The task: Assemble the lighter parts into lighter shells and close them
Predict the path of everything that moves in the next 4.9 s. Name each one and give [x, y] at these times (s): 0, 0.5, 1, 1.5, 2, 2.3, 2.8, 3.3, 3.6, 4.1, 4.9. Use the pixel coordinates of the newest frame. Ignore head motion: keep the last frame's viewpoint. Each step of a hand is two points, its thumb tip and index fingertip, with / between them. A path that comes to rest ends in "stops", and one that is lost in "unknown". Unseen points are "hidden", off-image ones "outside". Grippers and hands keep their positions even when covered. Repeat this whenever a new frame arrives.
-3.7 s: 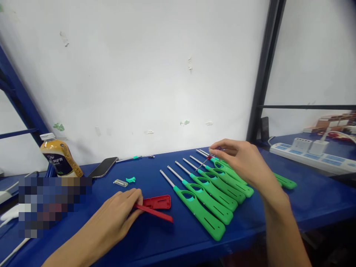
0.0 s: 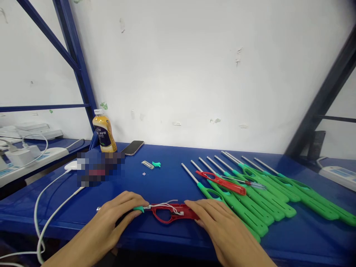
red lighter shell half (inner side up): [176, 212] [175, 215] [174, 215] [175, 215] [177, 216] [178, 216] [178, 216] [179, 216] stops
metal nozzle tube with teal collar and wires: [137, 209] [142, 210] [143, 211] [143, 211] [139, 210] [137, 211] [137, 211] [137, 211] [137, 211] [112, 213] [114, 216]
teal plastic trigger: [157, 165] [157, 165] [157, 165] [157, 165] [157, 165] [157, 165] [163, 165] [171, 218] [168, 218] [170, 216] [174, 216]
left hand: [140, 210]/[150, 206] [140, 208]/[152, 210] [136, 208]/[157, 207] [138, 208]/[156, 208] [140, 202]/[151, 195] [150, 163]/[152, 162] [163, 167]/[162, 167] [166, 215]/[174, 222] [158, 217]/[171, 213] [157, 212]/[171, 211] [164, 210]/[171, 213]
right hand: [205, 220]/[184, 204] [190, 219]/[176, 208] [189, 217]/[176, 208] [187, 219]/[182, 218] [185, 218]/[182, 220] [185, 219]/[181, 216] [186, 218]/[179, 218] [188, 217]/[181, 220] stops

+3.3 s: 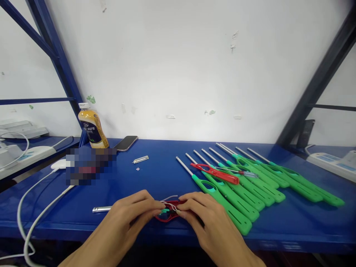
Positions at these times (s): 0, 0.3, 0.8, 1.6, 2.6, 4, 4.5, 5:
left hand: [159, 209]/[167, 216] [152, 212]/[165, 207] [150, 207]/[165, 205] [158, 204]/[165, 207] [151, 202]/[167, 203] [153, 205]/[168, 205] [155, 207]/[166, 209] [152, 204]/[168, 205]

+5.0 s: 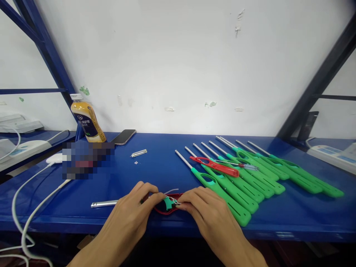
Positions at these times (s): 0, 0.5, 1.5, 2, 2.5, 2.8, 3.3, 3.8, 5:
metal nozzle tube with teal collar and wires: [108, 203] [109, 201] [109, 201] [110, 201] [110, 201] [111, 200] [112, 199] [112, 199] [114, 195]
left hand: [150, 198]/[167, 198] [150, 196]/[168, 195] [149, 197]/[167, 197] [158, 203]/[171, 195] [163, 205]/[169, 199] [162, 204]/[169, 201] [163, 202]/[173, 196] stops

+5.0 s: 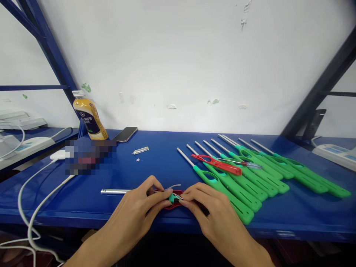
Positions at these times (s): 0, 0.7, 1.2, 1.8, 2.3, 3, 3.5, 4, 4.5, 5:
metal nozzle tube with teal collar and wires: [117, 191] [119, 191] [119, 191] [119, 190] [114, 194] [104, 195] [101, 196] [105, 197] [106, 196] [108, 197]
left hand: [167, 199]/[175, 194] [166, 198]/[173, 192] [165, 197]/[174, 192] [167, 197]/[174, 195] [167, 200]/[173, 196] [152, 192]/[160, 190] [148, 192]/[155, 197] [154, 191]/[162, 197] [148, 193]/[161, 196] [145, 195]/[158, 198]
right hand: [184, 199]/[180, 206] [182, 196]/[184, 206] [183, 199]/[181, 209] [182, 201]/[179, 210] [185, 197]/[179, 201] [180, 201]/[171, 192] [179, 202]/[168, 198] stops

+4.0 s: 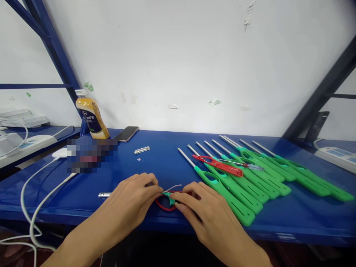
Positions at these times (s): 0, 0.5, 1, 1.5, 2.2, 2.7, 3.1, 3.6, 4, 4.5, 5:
metal nozzle tube with teal collar and wires: [106, 195] [107, 195] [109, 196] [109, 197] [109, 197] [153, 193] [100, 195] [103, 196] [103, 200] stops
left hand: [155, 191]/[163, 197] [149, 192]/[161, 196] [146, 194]/[158, 198] [150, 193]/[159, 199] [154, 193]/[160, 198] [149, 194]/[157, 193] [145, 192]/[156, 198] [152, 193]/[157, 199] [151, 195]/[165, 194] [151, 196]/[165, 197] [151, 196]/[167, 193]
right hand: [180, 204]/[168, 198] [180, 204]/[169, 198] [180, 204]/[169, 198] [181, 203]/[169, 200] [181, 203]/[169, 199] [181, 202]/[169, 199] [181, 203]/[168, 199] [180, 203]/[170, 195] [192, 201]/[172, 191] [189, 197]/[173, 193] [184, 192]/[169, 195]

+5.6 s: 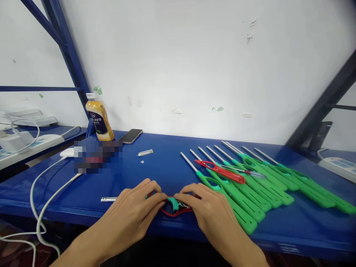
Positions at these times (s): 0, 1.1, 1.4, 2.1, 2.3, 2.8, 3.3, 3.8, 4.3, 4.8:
metal nozzle tube with teal collar and wires: [111, 199] [148, 199] stops
clear gas tank: [146, 153] [154, 151] [190, 187] [194, 186] [192, 186] [192, 186] [192, 183] [192, 185] [191, 187] [193, 189]
tiny metal valve lever: [142, 162] [142, 162] [142, 162] [143, 161] [143, 161] [147, 161] [162, 164] [177, 180] [180, 182] [180, 183]
left hand: [159, 201]/[170, 200] [149, 153]/[149, 152] [180, 182]/[181, 182] [144, 159]/[142, 158] [145, 159]/[142, 161] [149, 159]/[146, 163] [163, 162]/[160, 166] [174, 180]/[173, 186] [181, 181]/[178, 187] [178, 183]/[178, 186]
right hand: [189, 197]/[173, 197] [203, 189]/[190, 181] [192, 192]/[187, 177] [202, 189]/[192, 181] [201, 189]/[191, 181] [200, 189]/[189, 182] [200, 188]/[191, 175] [199, 191]/[191, 180] [199, 198]/[188, 193] [200, 199]/[193, 197]

